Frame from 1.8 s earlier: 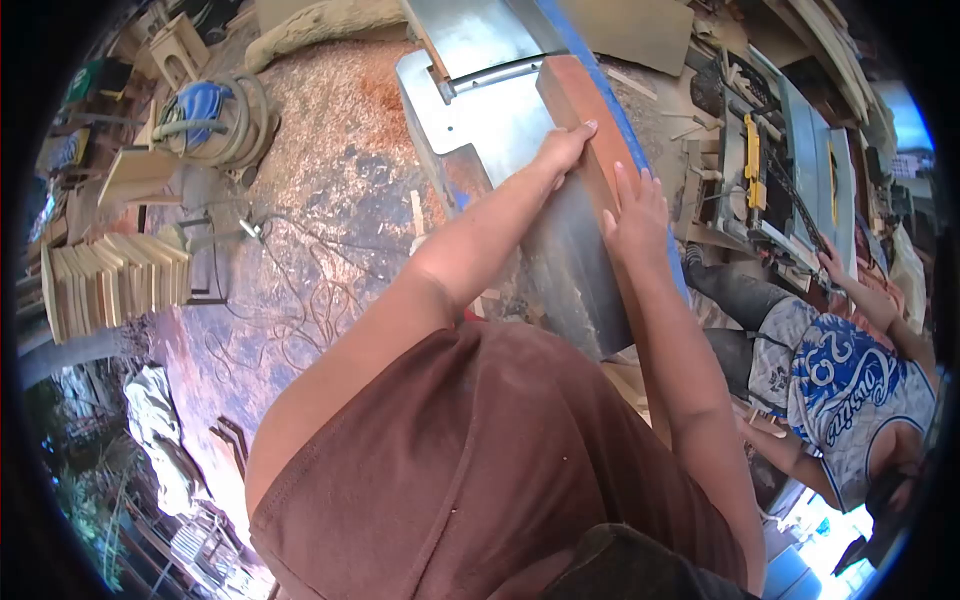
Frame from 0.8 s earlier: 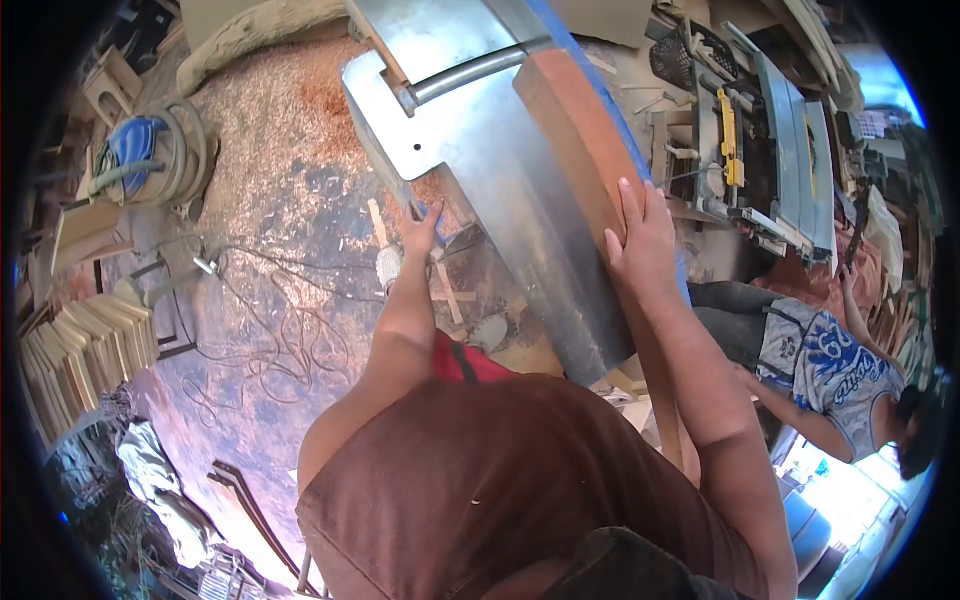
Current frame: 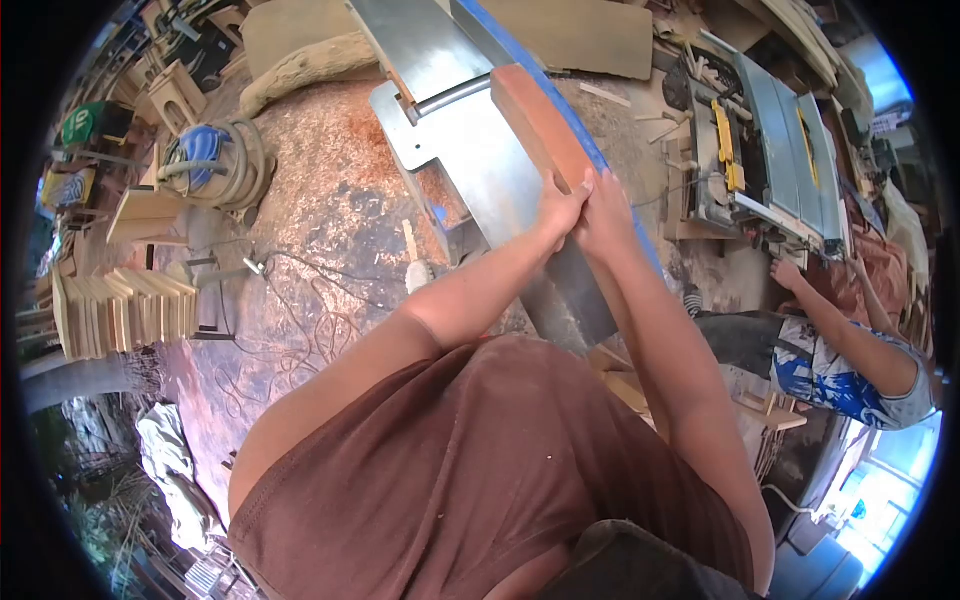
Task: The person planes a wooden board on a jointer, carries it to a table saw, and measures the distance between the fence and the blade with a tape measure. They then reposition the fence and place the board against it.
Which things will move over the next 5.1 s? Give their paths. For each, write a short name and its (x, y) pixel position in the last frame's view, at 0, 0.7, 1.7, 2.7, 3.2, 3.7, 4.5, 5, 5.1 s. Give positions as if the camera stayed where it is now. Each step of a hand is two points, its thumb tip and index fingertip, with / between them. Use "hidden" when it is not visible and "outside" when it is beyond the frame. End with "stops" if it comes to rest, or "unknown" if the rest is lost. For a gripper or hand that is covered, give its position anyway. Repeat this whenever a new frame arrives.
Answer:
reddish wooden board: (597, 225) (604, 218) (554, 155) (516, 107) (498, 91) (481, 70) (527, 101) (511, 84) (504, 73)
left hand: (590, 179)/(553, 170) (567, 156)/(542, 142) (537, 163)/(552, 166) (568, 157)/(532, 134) (599, 209)/(544, 163) (577, 169)/(524, 126) (566, 152)/(514, 117) (551, 129)/(500, 100) (545, 119)/(495, 92)
right hand: (580, 210)/(587, 168) (608, 264)/(607, 224) (546, 156)/(540, 116) (494, 83)/(486, 50) (477, 62)/(471, 34) (459, 37)/(453, 12) (590, 240)/(592, 201) (573, 195)/(565, 161) (567, 182)/(558, 150)

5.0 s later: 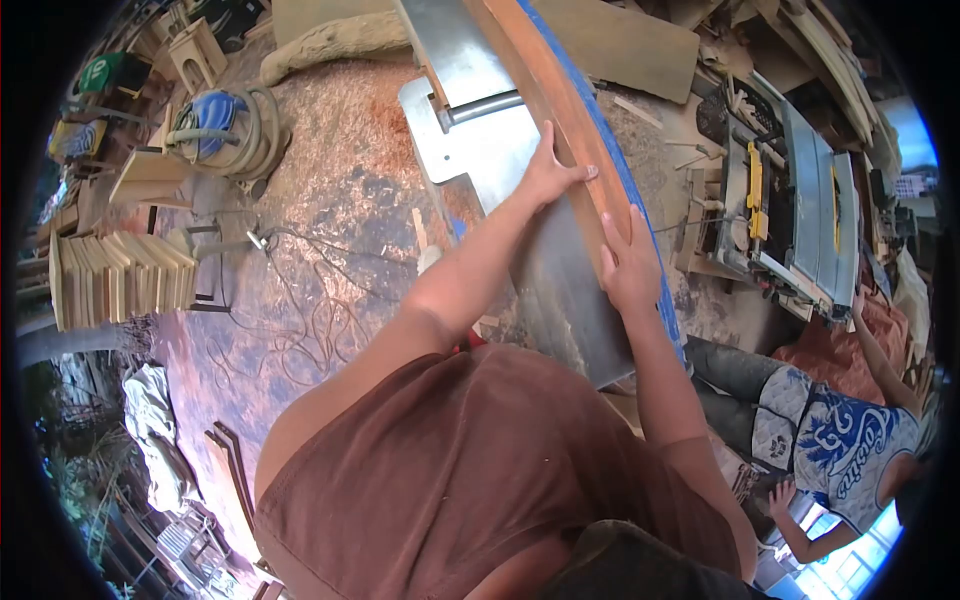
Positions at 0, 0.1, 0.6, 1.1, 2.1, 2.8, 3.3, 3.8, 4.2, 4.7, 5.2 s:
reddish wooden board: (562, 112) (556, 98) (530, 63) (507, 46) (479, 15) outside outside outside outside outside (263, 74)
left hand: (597, 170)/(545, 123) (592, 158)/(541, 113) (570, 147)/(558, 143) (554, 188)/(562, 192) (420, 262)/(430, 293) (425, 253)/(429, 252) (454, 231)/(453, 223) (439, 236)/(441, 222) (266, 286)/(262, 280) (253, 144)/(259, 138) (279, 113)/(304, 133)
right hand: (608, 247)/(608, 211) (604, 233)/(602, 198) (576, 170)/(573, 136) (548, 114)/(543, 82) (509, 47)/(505, 23) (489, 17)/outside (498, 26)/outside (492, 23)/outside (382, 23)/outside (327, 51)/(353, 13) (231, 228)/(248, 188)

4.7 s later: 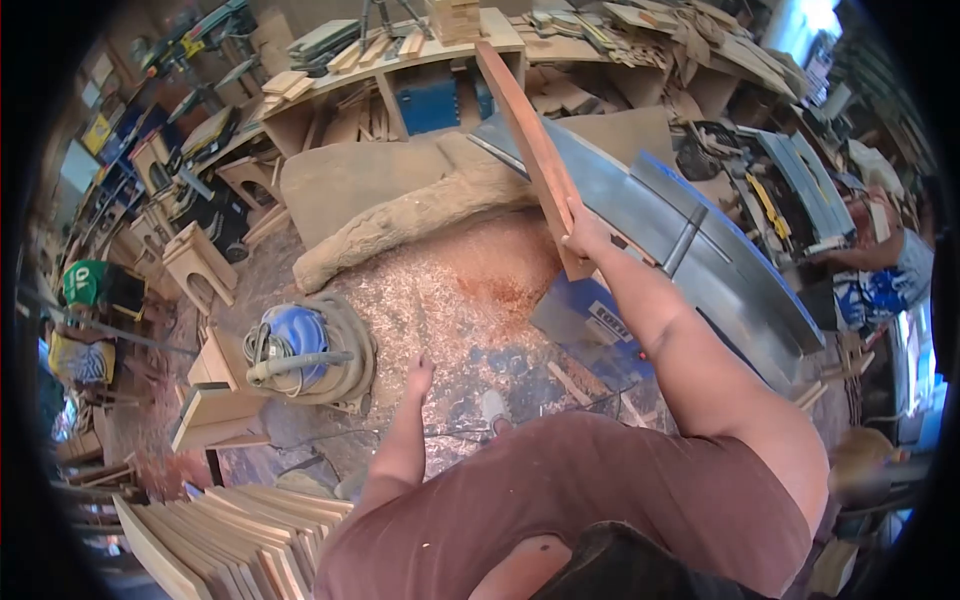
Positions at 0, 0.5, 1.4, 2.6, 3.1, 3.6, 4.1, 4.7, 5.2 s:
reddish wooden board: (537, 147) (561, 271) (537, 306) (584, 579) outside outside hidden hidden (99, 527)
left hand: (430, 357)/(424, 348) (519, 312)/(539, 326) (506, 290)/(536, 307) (668, 562)/(665, 594) outside unknown
right hand: (567, 239)/(574, 197) (592, 433)/(608, 388) (472, 541)/(481, 538) outside outside outside outside outside (147, 522)/(154, 521)

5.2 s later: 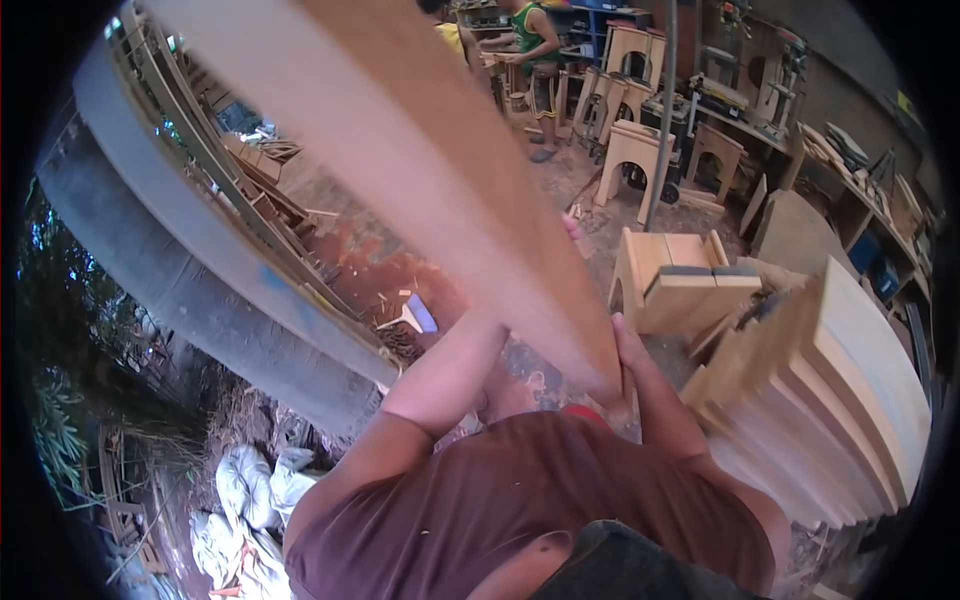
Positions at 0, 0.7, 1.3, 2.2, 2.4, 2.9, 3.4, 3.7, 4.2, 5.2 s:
reddish wooden board: (435, 172) (393, 144) (359, 143) (303, 118) (298, 119) (287, 120) (287, 112) (287, 111) (287, 112) (294, 104)
left hand: (515, 206)/(547, 190) (410, 126)/(423, 119) (360, 139)/(368, 135) (296, 120)/(306, 117) (290, 121)/(301, 118) (281, 122)/(290, 120) (282, 114)/(290, 113) (283, 111)/(290, 111) (286, 108)/(292, 112) (295, 99)/(297, 95)
right hand: (614, 308)/(596, 316) (498, 176)/(499, 194) (410, 130)/(416, 146) (315, 122)/(316, 131) (309, 123)/(310, 131) (298, 116)/(299, 121) (292, 112)/(294, 116) (295, 110)/(293, 115) (287, 107)/(288, 114) (294, 106)/(296, 110)

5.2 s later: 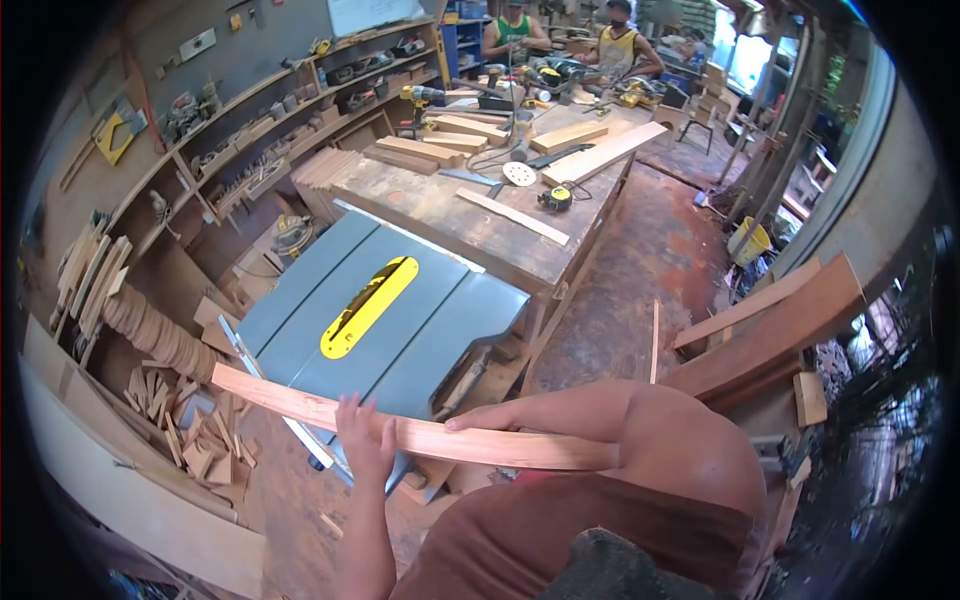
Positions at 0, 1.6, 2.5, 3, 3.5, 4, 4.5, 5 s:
reddish wooden board: (413, 436) (373, 452) (385, 434) (399, 436) (350, 500) (277, 494) (257, 374) (248, 337)
left hand: (388, 421)/(369, 394) (346, 427)/(337, 432) (310, 451)/(305, 412) (279, 429)/(281, 393) (243, 407)/(264, 412) (196, 433)/(210, 438) (180, 363)/(191, 372) (178, 340)/(189, 345)
right hand: (447, 419)/(447, 433) (431, 191)/(435, 176) (432, 566)/(448, 552) (498, 526)/(497, 489) (215, 532)/(269, 539) (193, 489)/(225, 499) (192, 358)/(210, 357) (200, 321)/(210, 326)

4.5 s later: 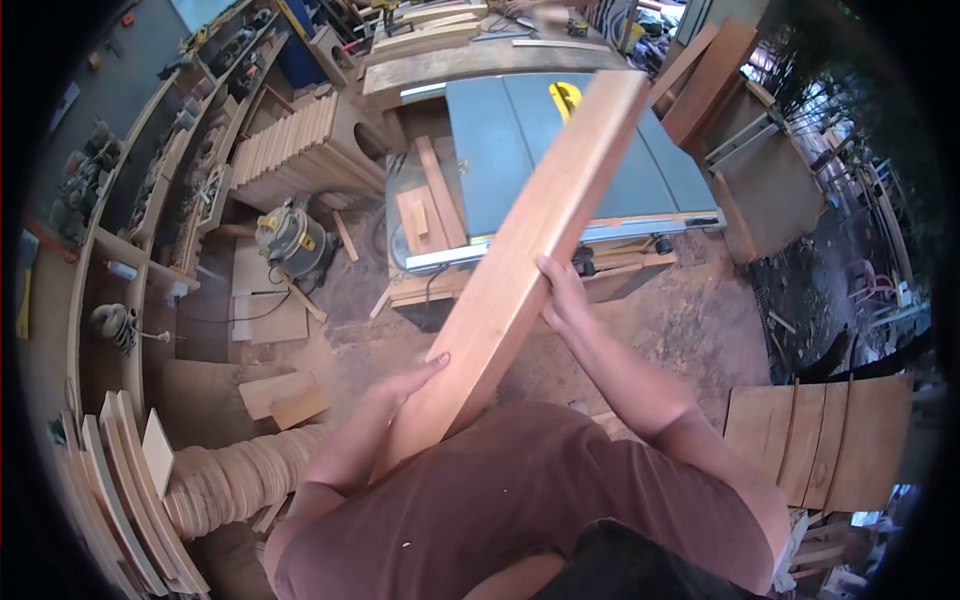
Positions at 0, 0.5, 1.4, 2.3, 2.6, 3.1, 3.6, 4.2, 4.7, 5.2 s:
reddish wooden board: (518, 270) (440, 270) (463, 227) (488, 152) stops
metal table saw fence: (742, 144) (742, 144) (742, 144) (742, 144) (742, 144) (742, 144) (742, 144) (756, 129) (735, 132) (678, 146)
left hand: (449, 350)/(456, 355) (393, 343)/(396, 347) (473, 284)/(465, 282) (724, 201)/(724, 188) (704, 176)/(703, 162) (700, 170)/(682, 144) (692, 173)/(669, 149) (751, 166)/(734, 141) (765, 155)/(755, 152) (735, 159)/(724, 157)
right hand: (541, 253)/(540, 242) (454, 240)/(440, 257) (560, 285)/(542, 289) (732, 312)/(732, 311) (740, 289)/(740, 292) (758, 143)/(766, 151) (758, 131)/(760, 134) (776, 112)/(775, 108) (751, 60)/(747, 62) (690, 61)/(679, 66)

